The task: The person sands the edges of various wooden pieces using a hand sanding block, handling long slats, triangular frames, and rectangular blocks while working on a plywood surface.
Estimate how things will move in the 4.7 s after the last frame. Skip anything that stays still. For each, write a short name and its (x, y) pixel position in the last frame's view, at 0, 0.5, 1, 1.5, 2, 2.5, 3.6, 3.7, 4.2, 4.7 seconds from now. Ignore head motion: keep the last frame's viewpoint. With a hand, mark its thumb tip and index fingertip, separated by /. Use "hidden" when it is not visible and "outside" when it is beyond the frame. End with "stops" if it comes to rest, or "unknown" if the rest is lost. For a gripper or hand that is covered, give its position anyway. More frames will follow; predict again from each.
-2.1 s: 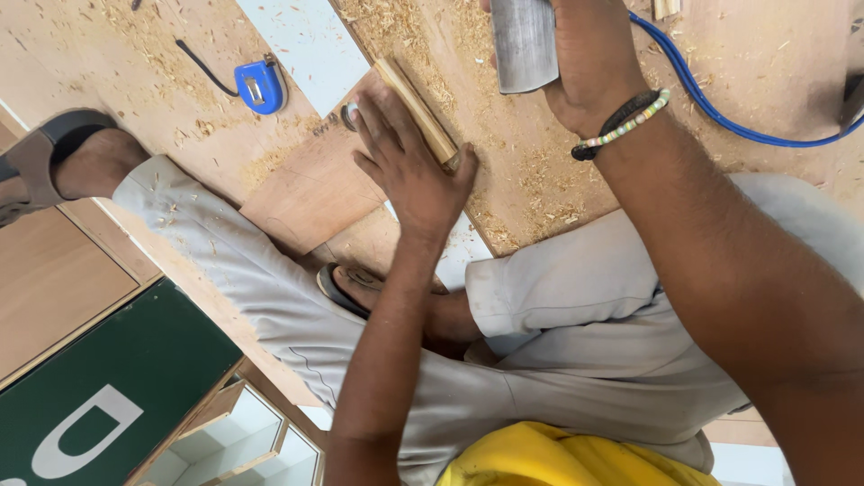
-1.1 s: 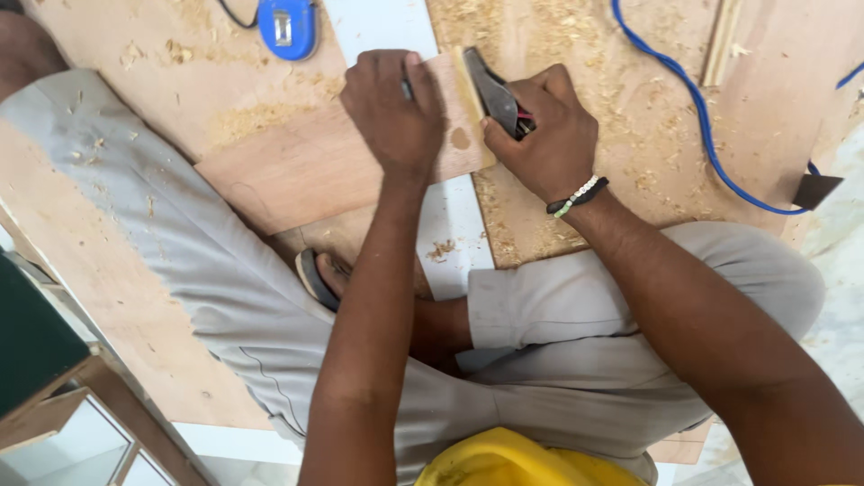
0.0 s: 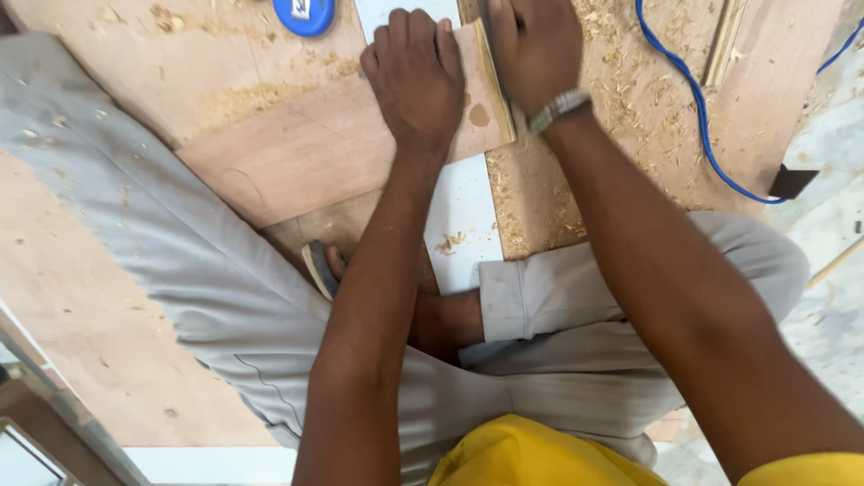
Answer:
metal hand plane: (494, 34) (504, 113) (515, 140) (526, 70) (615, 93) (595, 100) (581, 104) (581, 104) (591, 99) (608, 70)
rectangular plywood board with edge strip: (348, 132) (338, 137) (333, 136) (338, 148) (389, 145) (433, 141) (433, 139) (433, 139) (421, 144) (401, 138)
left hand: (446, 27)/(434, 39) (434, 28)/(422, 35) (438, 29)/(427, 42) (469, 64)/(457, 62) (503, 76)/(481, 66) (503, 107)/(479, 30) (516, 187)/(507, 105) (516, 178)/(505, 101) (499, 134)/(490, 62) (511, 149)/(491, 76)
right hand: (501, 13)/(514, 39) (511, 100)/(521, 122) (518, 115)/(528, 132) (559, 31)/(539, 58) (651, 47)/(615, 66) (623, 59)/(594, 70) (612, 58)/(584, 76) (613, 58)/(583, 75) (615, 54)/(600, 56) (636, 32)/(608, 59)

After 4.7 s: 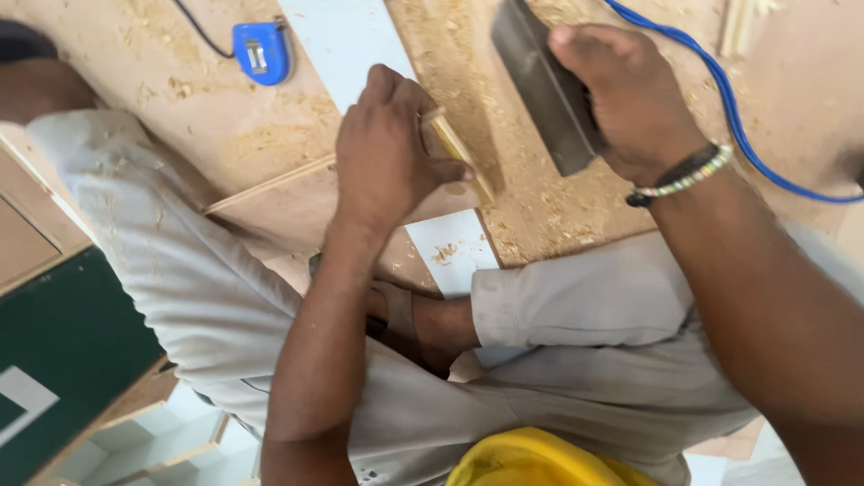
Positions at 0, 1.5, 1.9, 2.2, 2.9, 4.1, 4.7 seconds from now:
metal hand plane: (545, 85) (608, 30) outside outside outside outside outside
rectangular plywood board with edge strip: (344, 196) (317, 173) (364, 132) (366, 149) (406, 88) (339, 86) (327, 72)
left hand: (469, 180)/(429, 115) (426, 3)/(424, 51) outside outside/(482, 35) (508, 104)/outside (486, 85)/(509, 31) (534, 7)/outside
right hand: (564, 38)/(549, 70) outside outside outside outside outside outside

